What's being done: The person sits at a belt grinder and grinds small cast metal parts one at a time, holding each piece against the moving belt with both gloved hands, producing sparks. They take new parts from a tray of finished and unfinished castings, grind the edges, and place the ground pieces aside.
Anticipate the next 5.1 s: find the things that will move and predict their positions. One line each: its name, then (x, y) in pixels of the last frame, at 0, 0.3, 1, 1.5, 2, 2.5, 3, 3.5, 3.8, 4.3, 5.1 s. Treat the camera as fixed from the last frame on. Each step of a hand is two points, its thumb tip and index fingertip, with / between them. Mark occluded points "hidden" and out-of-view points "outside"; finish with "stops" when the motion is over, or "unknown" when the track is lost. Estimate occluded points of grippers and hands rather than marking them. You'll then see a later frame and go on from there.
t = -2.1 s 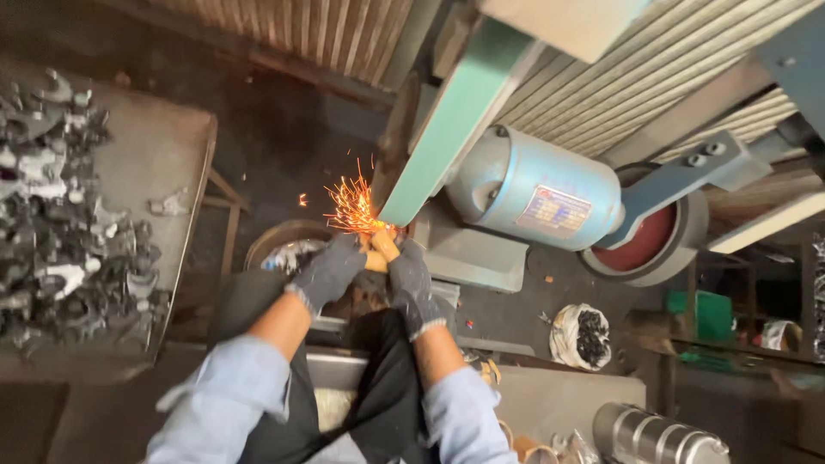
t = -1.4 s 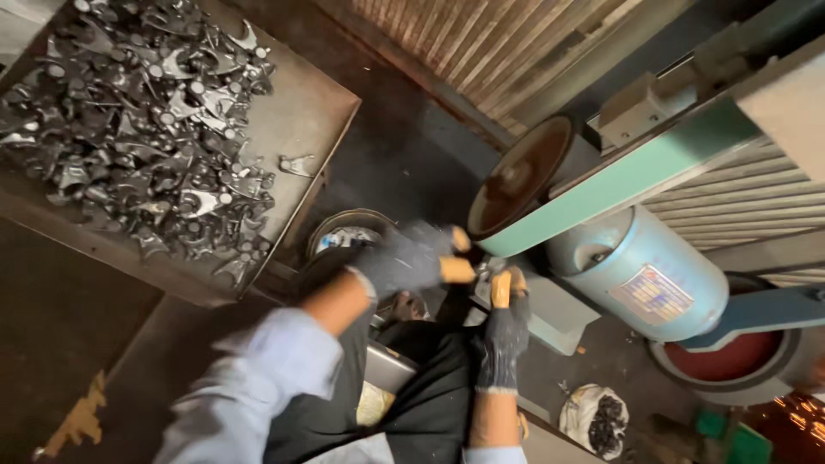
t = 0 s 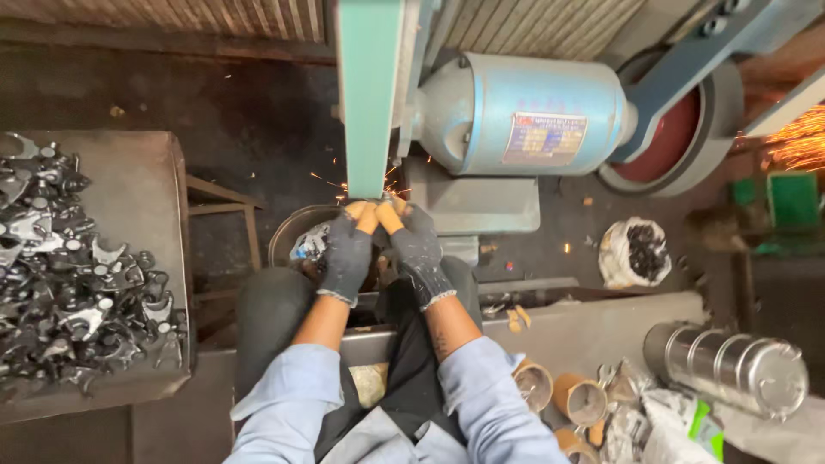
small forked metal casting: (375, 201) (379, 199) (369, 201) (373, 203) (365, 198) (396, 203) (378, 222) (381, 237) (374, 266) (371, 206) (371, 204)
left hand: (364, 216)/(365, 204) (382, 205)/(382, 198) (370, 227)/(367, 214) (373, 223)/(367, 210) (365, 219)/(362, 206) (389, 223)/(388, 211) (386, 236)/(398, 226) (380, 264)/(380, 235) (397, 285)/(391, 239) (375, 214)/(384, 214) (373, 232)/(380, 229)
right hand: (384, 217)/(382, 217) (391, 207)/(387, 206) (375, 211)/(378, 201) (390, 197)/(366, 199) (376, 204)/(372, 205) (409, 216)/(402, 208) (388, 238)/(378, 220) (371, 259)/(374, 224) (390, 283)/(386, 252) (369, 233)/(366, 209) (383, 205)/(378, 209)

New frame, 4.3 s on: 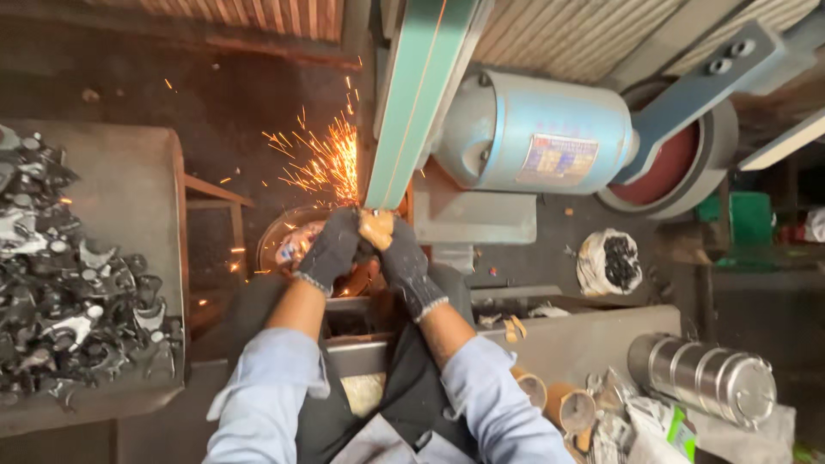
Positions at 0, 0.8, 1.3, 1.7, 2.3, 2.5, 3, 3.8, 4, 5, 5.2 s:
small forked metal casting: (375, 214) (376, 209) (408, 200) hidden hidden hidden hidden hidden hidden hidden hidden
small forked metal casting: (94, 258) (94, 258) (107, 246) (116, 237) (131, 223) (329, 269) (373, 228) (388, 208) (403, 208) (375, 213) (380, 225)
left hand: (375, 221)/(384, 221) (372, 238)/(378, 236) (415, 212)/(425, 205) (120, 232)/(122, 223) (157, 249)/(137, 214) (329, 274)/(312, 238) (365, 242)/(356, 240) (387, 217)/(386, 206) (398, 224)/(402, 206) (371, 233)/(362, 228) (387, 230)/(380, 211)
right hand: (370, 240)/(367, 217) (384, 212)/(377, 216) (430, 194)/(418, 189) (358, 285)/(357, 266) (317, 327)/(318, 316) (348, 260)/(343, 251) (381, 228)/(355, 226) (401, 210)/(397, 212) (424, 210)/(413, 201) (388, 205)/(361, 203) (394, 223)/(375, 215)

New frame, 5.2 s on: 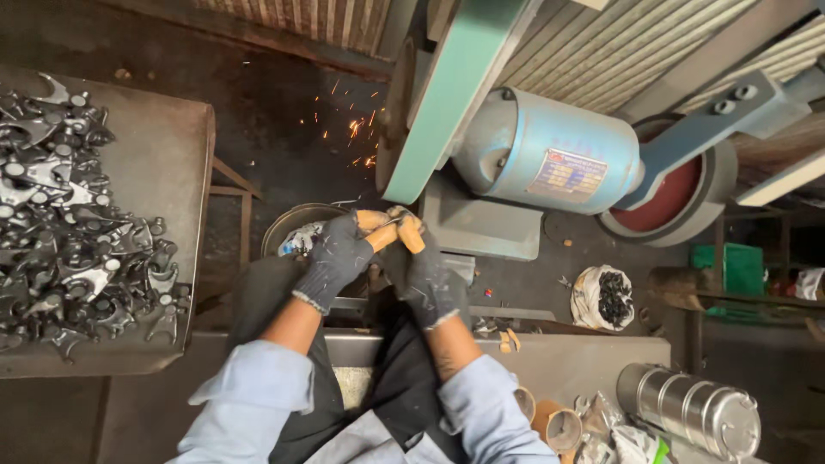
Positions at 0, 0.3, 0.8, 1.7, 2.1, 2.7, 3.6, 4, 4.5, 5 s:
small forked metal casting: (392, 220) (379, 203) (415, 215) (391, 236) (388, 268) (387, 215) (419, 221) (430, 203) hidden hidden
shiny forked metal casting: (89, 280) (89, 280) (89, 280) (89, 280) (89, 280) (89, 280) (89, 280) (89, 280) (249, 269) (370, 261)
left hand: (397, 228)/(391, 211) (374, 228)/(379, 209) (405, 230)/(404, 221) (392, 234)/(400, 232) (405, 292)/(400, 246) (390, 234)/(397, 225) (403, 244)/(405, 254) (430, 222)/(420, 224) (164, 224)/(165, 207) (364, 267)/(357, 259)
right hand: (405, 223)/(387, 213) (391, 211)/(387, 209) (424, 221)/(410, 214) (383, 247)/(387, 217) (389, 284)/(394, 258) (377, 234)/(382, 223) (425, 222)/(412, 218) (451, 197)/(431, 199) (331, 320)/(326, 289) (382, 261)/(368, 250)

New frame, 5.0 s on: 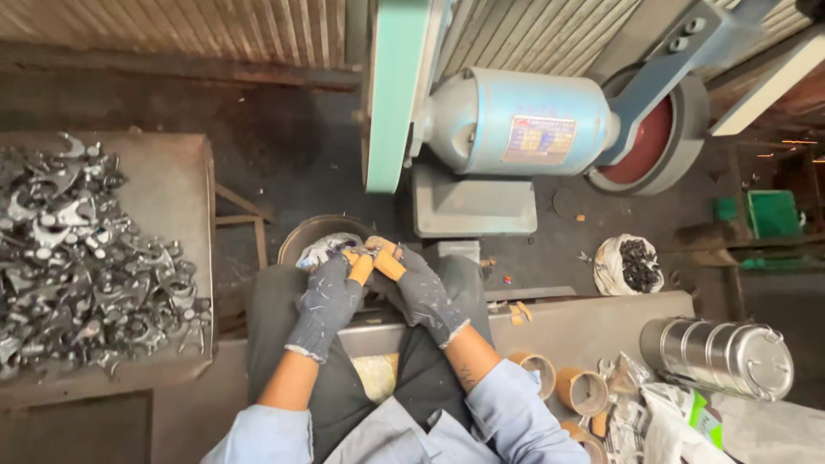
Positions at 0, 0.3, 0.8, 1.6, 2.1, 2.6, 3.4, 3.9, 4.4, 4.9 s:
shiny forked metal casting: (369, 253) (373, 203) (397, 208) (386, 208) (381, 206) (380, 202) (392, 233) (384, 205) (390, 253) (382, 205)
left hand: (367, 261)/(361, 256) (373, 215)/(364, 216) (386, 229)/(388, 218) (378, 232)/(378, 215) (385, 233)/(376, 227) (377, 223)/(376, 210) (387, 249)/(388, 216) (388, 221)/(399, 215) (410, 281)/(400, 241) (392, 226)/(394, 229)
right hand: (382, 253)/(369, 245) (383, 199)/(362, 204) (402, 214)/(399, 211) (394, 216)/(394, 210) (395, 202)/(382, 206) (389, 207)/(386, 204) (392, 246)/(401, 225) (374, 238)/(375, 217) (400, 251)/(381, 250) (372, 226)/(373, 225)

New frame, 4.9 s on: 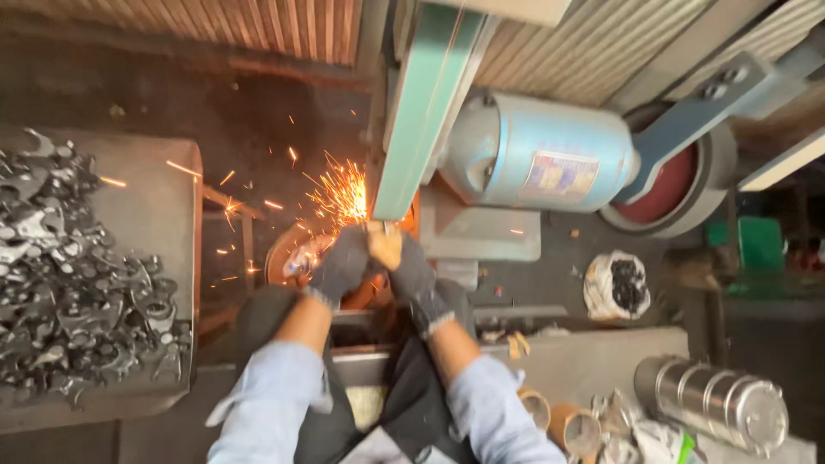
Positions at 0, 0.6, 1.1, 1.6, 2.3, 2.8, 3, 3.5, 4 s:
shiny forked metal casting: (384, 227) (386, 228) (420, 221) hidden hidden hidden hidden hidden hidden
small forked metal casting: hidden hidden hidden hidden (358, 287) (368, 223) (388, 224) (415, 217) (404, 239)
left hand: (391, 246)/(393, 249) (386, 266)/(385, 246) (413, 239)/(420, 248) (238, 233)/(233, 225) (356, 301)/(350, 282) (370, 229)/(362, 224) (372, 233)/(376, 219) (398, 236)/(392, 223) (384, 265)/(383, 246)
right hand: (370, 245)/(370, 242) (384, 244)/(378, 232) (436, 218)/(421, 221) (417, 256)/(416, 238) (370, 289)/(365, 271) (368, 231)/(361, 226) (390, 239)/(390, 233) (421, 222)/(413, 217) (398, 249)/(408, 228)

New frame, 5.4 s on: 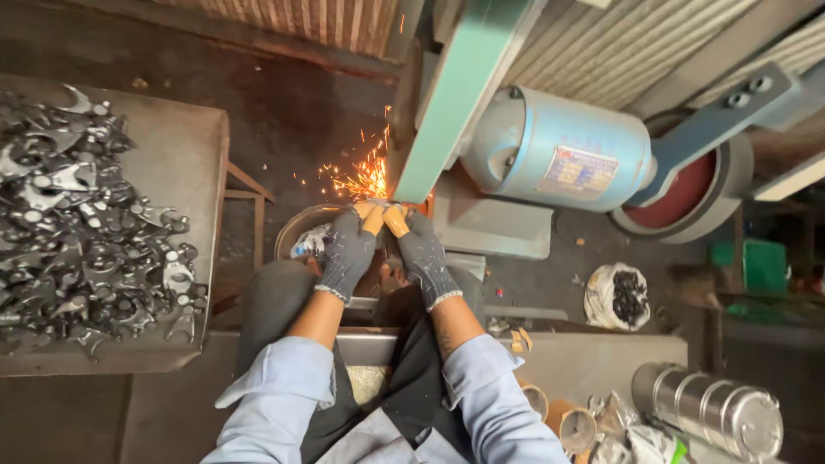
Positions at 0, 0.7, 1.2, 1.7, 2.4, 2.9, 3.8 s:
small forked metal casting: (380, 204) (403, 243) (400, 214) (402, 268) (401, 229) (402, 209) hidden
left hand: (371, 224)/(369, 211) (395, 265)/(406, 224) (398, 231)/(404, 232) (424, 301)/(419, 260) (400, 243)/(411, 229) (398, 243)/(398, 235) (273, 201)/(273, 192)
right hand: (391, 213)/(389, 221) (401, 259)/(409, 245) (387, 227)/(382, 220) (390, 300)/(397, 260) (392, 238)/(388, 228) (399, 218)/(391, 210) (440, 236)/(440, 220)

